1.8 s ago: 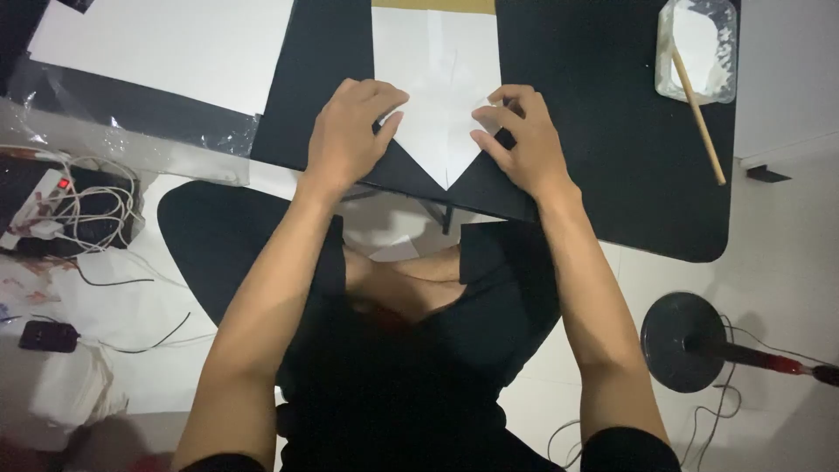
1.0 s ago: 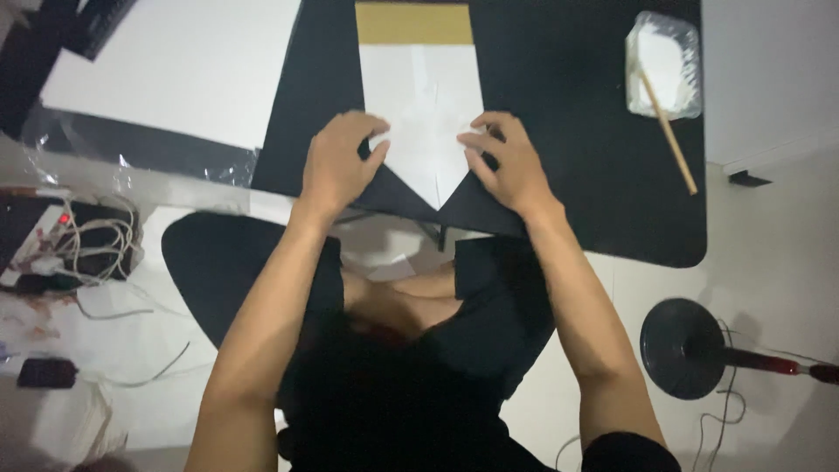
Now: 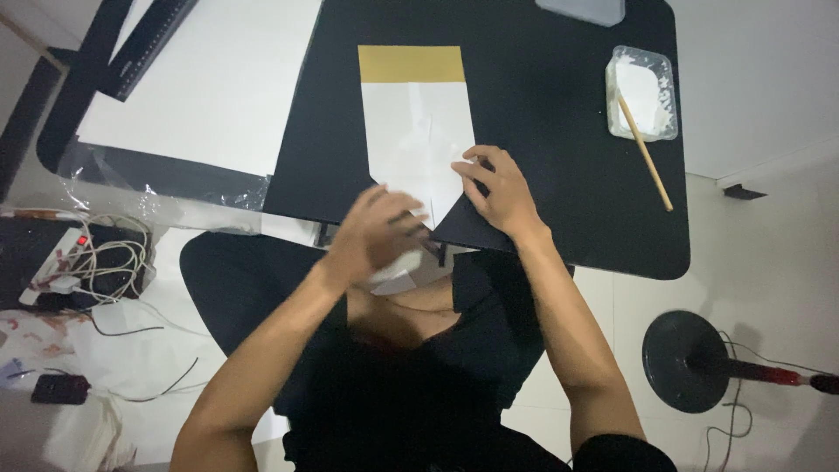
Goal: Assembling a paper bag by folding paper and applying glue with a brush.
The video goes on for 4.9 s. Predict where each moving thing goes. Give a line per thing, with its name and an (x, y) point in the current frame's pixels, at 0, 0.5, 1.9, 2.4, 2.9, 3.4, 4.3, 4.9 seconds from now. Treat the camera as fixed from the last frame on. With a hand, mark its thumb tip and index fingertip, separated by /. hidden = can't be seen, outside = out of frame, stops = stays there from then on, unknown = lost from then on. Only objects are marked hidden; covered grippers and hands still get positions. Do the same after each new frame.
left hand: (415, 248)/(423, 221) (386, 156)/(383, 146) (380, 159)/(380, 160) (382, 161)/(380, 162) (382, 160)/(380, 162) (383, 156)/(381, 153) (390, 146)/(387, 144) (381, 148)/(385, 141)
right hand: (465, 176)/(456, 171) (466, 187)/(457, 179) (460, 223)/(446, 211) (468, 226)/(456, 198) (459, 229)/(429, 228) (456, 150)/(453, 140) (455, 139)/(450, 123) (398, 134)/(414, 127)

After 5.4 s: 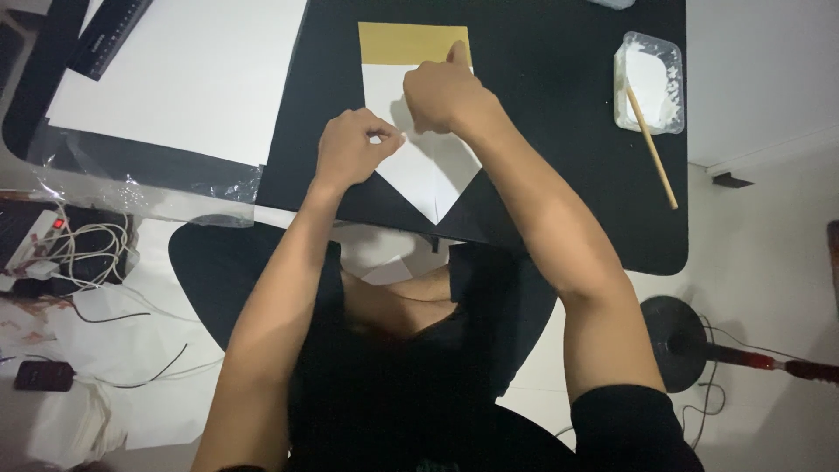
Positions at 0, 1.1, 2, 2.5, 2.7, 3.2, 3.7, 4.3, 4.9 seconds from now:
left hand: (396, 140)/(391, 138) (396, 139)/(393, 139) (396, 141)/(392, 140) (397, 139)/(393, 140) (397, 139)/(392, 139) (394, 140)/(392, 136) (396, 140)/(392, 134) (398, 141)/(401, 134) (408, 137)/(410, 123)
right hand: (422, 126)/(433, 111) (428, 121)/(435, 105) (460, 98)/(464, 110) (464, 142)/(463, 133) (458, 134)/(455, 126) (459, 142)/(461, 134) stops

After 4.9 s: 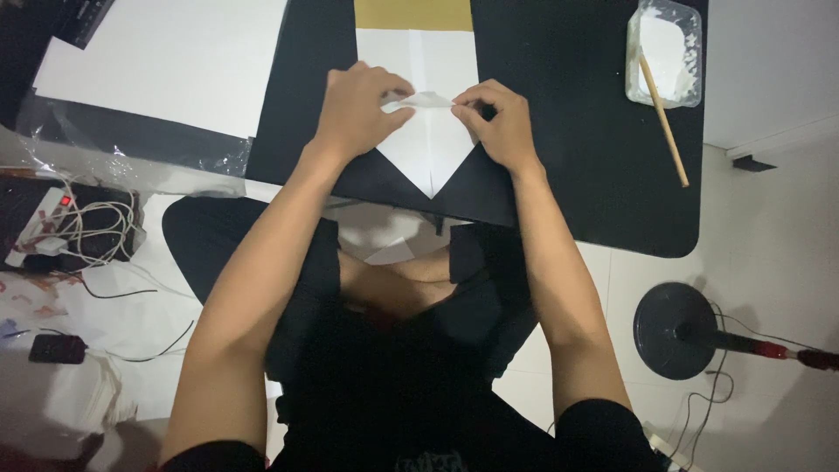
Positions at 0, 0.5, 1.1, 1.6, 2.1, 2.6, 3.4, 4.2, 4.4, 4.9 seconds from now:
left hand: (407, 109)/(408, 94) (451, 103)/(448, 99) (443, 99)/(438, 96) (438, 106)/(431, 91) (394, 106)/(401, 82) (396, 111)/(402, 103) (396, 113)/(396, 95) (398, 109)/(394, 97) (397, 109)/(395, 98) (396, 109)/(402, 98)
right hand: (456, 112)/(456, 104) (454, 111)/(456, 107) (456, 109)/(458, 105) (456, 112)/(458, 108) (461, 110)/(462, 104) (461, 114)/(460, 106) (415, 108)/(413, 97) (430, 94)/(430, 91) (429, 95)/(427, 91) (468, 110)/(460, 83)

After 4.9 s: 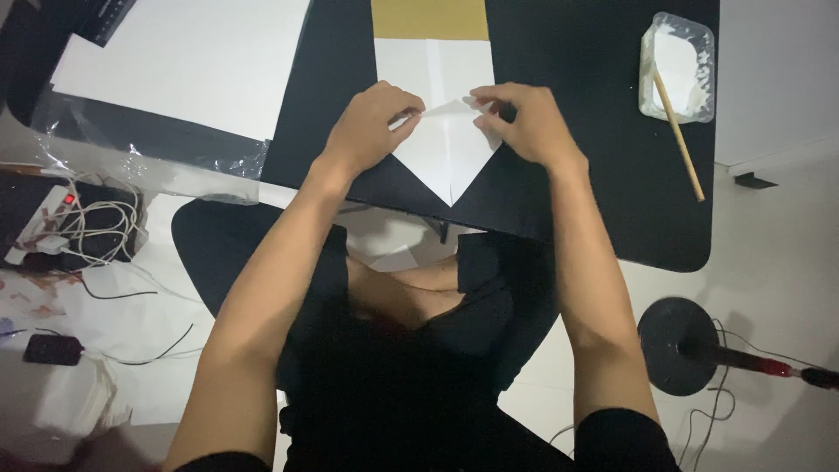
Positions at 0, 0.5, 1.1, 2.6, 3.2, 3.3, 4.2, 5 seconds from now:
left hand: (414, 118)/(420, 107) (408, 121)/(419, 112) (416, 122)/(424, 123) (424, 134)/(430, 146) (425, 134)/(434, 149) (426, 136)/(435, 150) (426, 127)/(439, 129) (411, 138)/(417, 120)
right hand: (484, 121)/(478, 94) (481, 132)/(470, 116) (478, 133)/(467, 122) (469, 145)/(453, 147) (471, 143)/(450, 150) (470, 144)/(451, 152) (474, 142)/(450, 150) (646, 152)/(700, 146)

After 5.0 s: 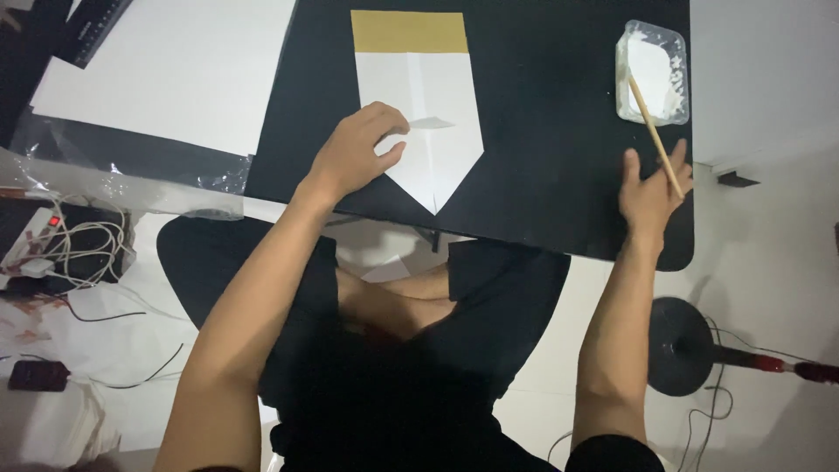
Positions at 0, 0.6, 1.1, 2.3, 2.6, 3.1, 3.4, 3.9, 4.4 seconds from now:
wooden glue brush: (654, 132) (703, 104) (717, 102) (555, 157) (551, 160) (545, 163) stops
left hand: (397, 148)/(402, 130) (396, 143)/(406, 126) (396, 141)/(405, 121) (402, 138)/(408, 117) stops
right hand: (630, 154)/(682, 146) (703, 102)/(702, 86) (733, 115)/(723, 99) (577, 183)/(577, 175) (569, 184)/(570, 177) (558, 183)/(563, 176) stops

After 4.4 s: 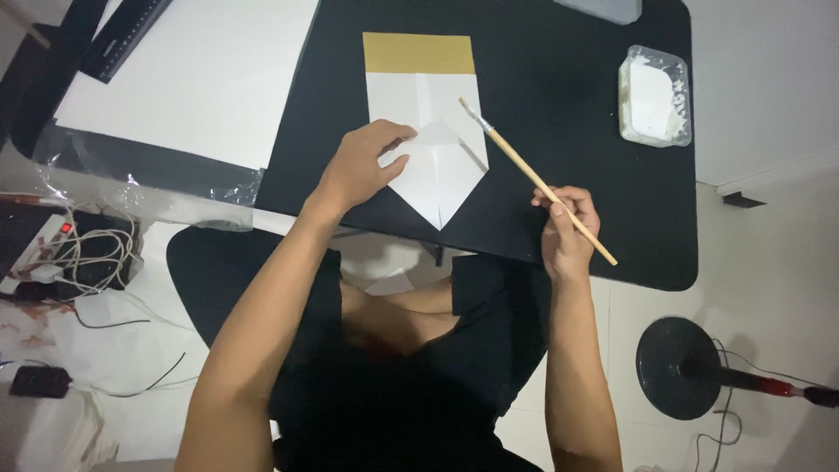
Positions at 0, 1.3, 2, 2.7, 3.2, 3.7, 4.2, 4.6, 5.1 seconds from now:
wooden glue brush: (537, 181) (542, 183) (517, 204) (528, 195) (521, 198) (509, 201) (505, 208) (509, 203) (510, 201)
left hand: (407, 155)/(412, 132) (403, 155)/(410, 132) (400, 161)/(412, 132) (407, 159)/(414, 135) (407, 156)/(412, 132) (402, 160)/(412, 131) (402, 158)/(412, 130) (402, 159)/(413, 125) (404, 162)/(410, 111)
right hand: (553, 200)/(556, 193) (559, 205)/(563, 197) (527, 220)/(536, 211) (545, 210)/(543, 203) (539, 210)/(542, 206) (520, 214)/(531, 211) (512, 220)/(521, 216) (521, 212)/(531, 212) (522, 212)/(532, 212)

